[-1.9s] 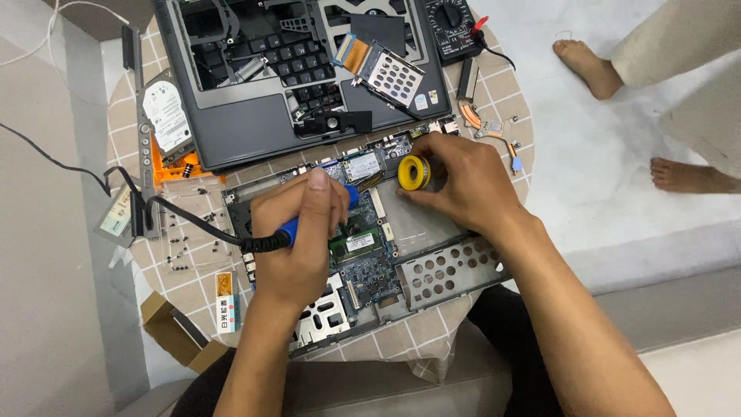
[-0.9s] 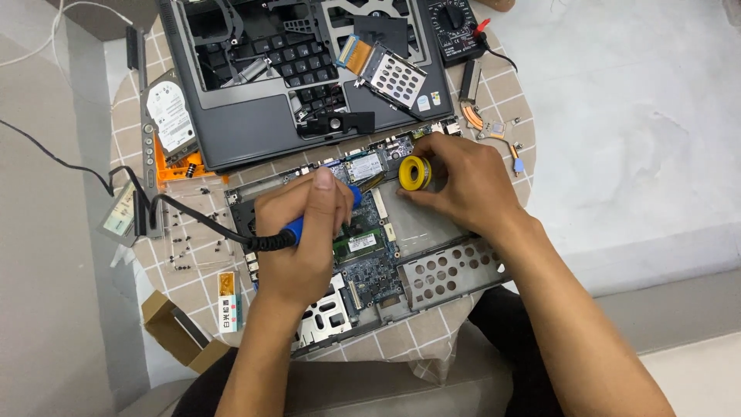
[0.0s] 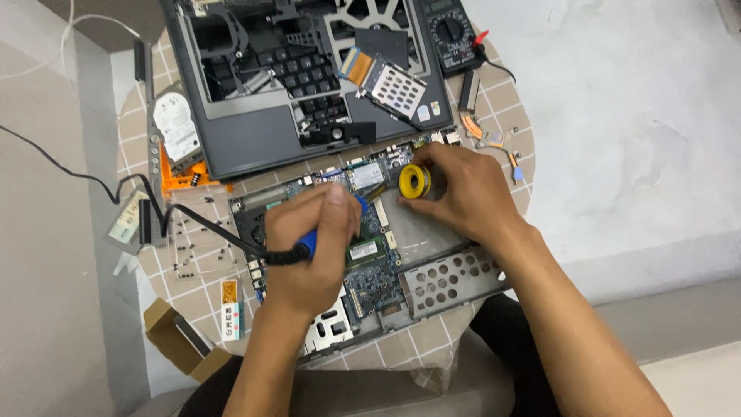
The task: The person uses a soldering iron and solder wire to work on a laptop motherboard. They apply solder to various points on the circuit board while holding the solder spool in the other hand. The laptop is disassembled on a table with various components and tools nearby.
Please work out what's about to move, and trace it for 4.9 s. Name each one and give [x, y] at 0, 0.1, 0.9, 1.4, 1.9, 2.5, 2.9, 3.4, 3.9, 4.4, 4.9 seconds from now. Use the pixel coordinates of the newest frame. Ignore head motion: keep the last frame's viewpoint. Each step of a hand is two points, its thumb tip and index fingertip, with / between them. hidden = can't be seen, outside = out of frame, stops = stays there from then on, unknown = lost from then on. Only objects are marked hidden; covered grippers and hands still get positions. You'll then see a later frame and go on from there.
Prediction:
left hand: [340, 191]/[347, 251] [343, 196]/[363, 252] [340, 192]/[361, 251] [338, 190]/[356, 254] [342, 190]/[359, 250] [339, 186]/[357, 250] [342, 189]/[362, 247] [343, 189]/[365, 253] [328, 185]/[341, 256] [331, 187]/[347, 255] [335, 186]/[350, 255]

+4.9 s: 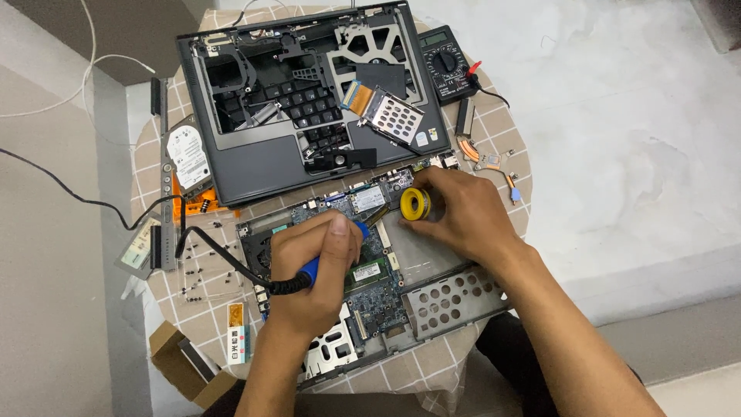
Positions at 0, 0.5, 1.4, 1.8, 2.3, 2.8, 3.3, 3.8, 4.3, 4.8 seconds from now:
blue soldering iron: [332, 254] [331, 252] [348, 262] [341, 256] [340, 263] [339, 260] [336, 259] [337, 248] [327, 244] [327, 243]
left hand: [337, 214]/[352, 276] [337, 214]/[352, 276] [357, 218]/[374, 276] [348, 212]/[368, 271] [343, 223]/[363, 280] [351, 226]/[357, 272] [344, 223]/[354, 277] [337, 211]/[355, 275] [331, 202]/[347, 268] [332, 199]/[348, 270]

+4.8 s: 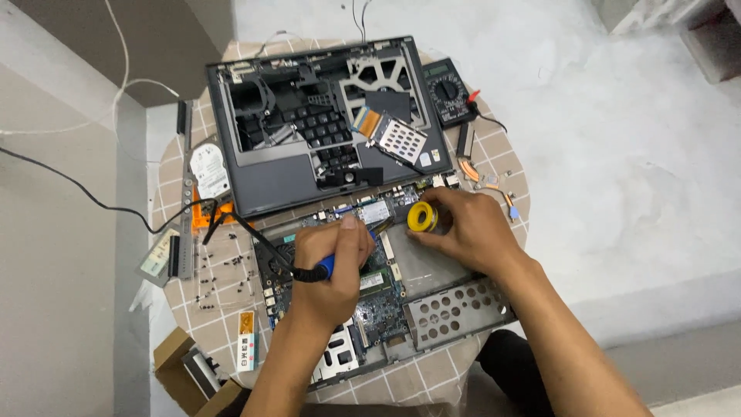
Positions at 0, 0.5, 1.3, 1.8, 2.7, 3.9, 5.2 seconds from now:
blue soldering iron: [343, 253] [343, 250] [342, 240] [364, 257] [428, 303] [423, 297] [423, 298]
left hand: [348, 214]/[360, 277] [350, 213]/[358, 273] [350, 200]/[361, 261] [396, 235]/[375, 281] [471, 306]/[439, 315] [461, 296]/[433, 309] [461, 296]/[436, 309]

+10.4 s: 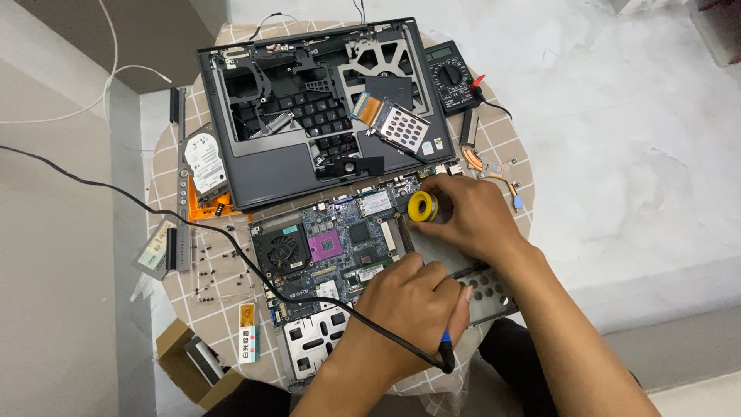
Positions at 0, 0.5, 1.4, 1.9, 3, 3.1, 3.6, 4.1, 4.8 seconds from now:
blue soldering iron: [428, 297] [426, 295] [426, 296] [359, 298] [144, 274] [146, 274] [148, 276] stops
left hand: [469, 292]/[443, 307] [466, 293]/[439, 307] [467, 293]/[443, 305] [400, 277]/[388, 297] [156, 229]/[158, 272] [159, 231]/[159, 271] [156, 230]/[152, 274] [159, 231]/[161, 271] [165, 233]/[167, 272]

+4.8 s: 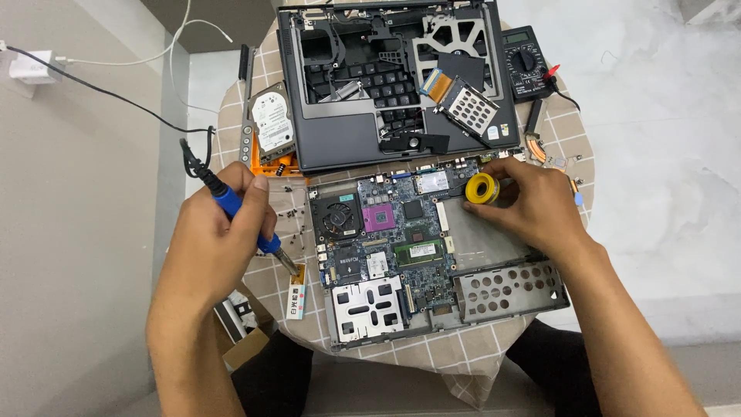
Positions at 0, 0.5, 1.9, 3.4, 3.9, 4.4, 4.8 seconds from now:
blue soldering iron: [247, 222] [240, 220] [396, 195] [443, 246] [436, 219] [438, 217] [437, 235]
left hand: [262, 181]/[259, 220] [250, 175]/[254, 222] [395, 150]/[406, 202] [477, 230]/[456, 265] [451, 184]/[453, 236] [450, 181]/[456, 232] [461, 208]/[449, 251]

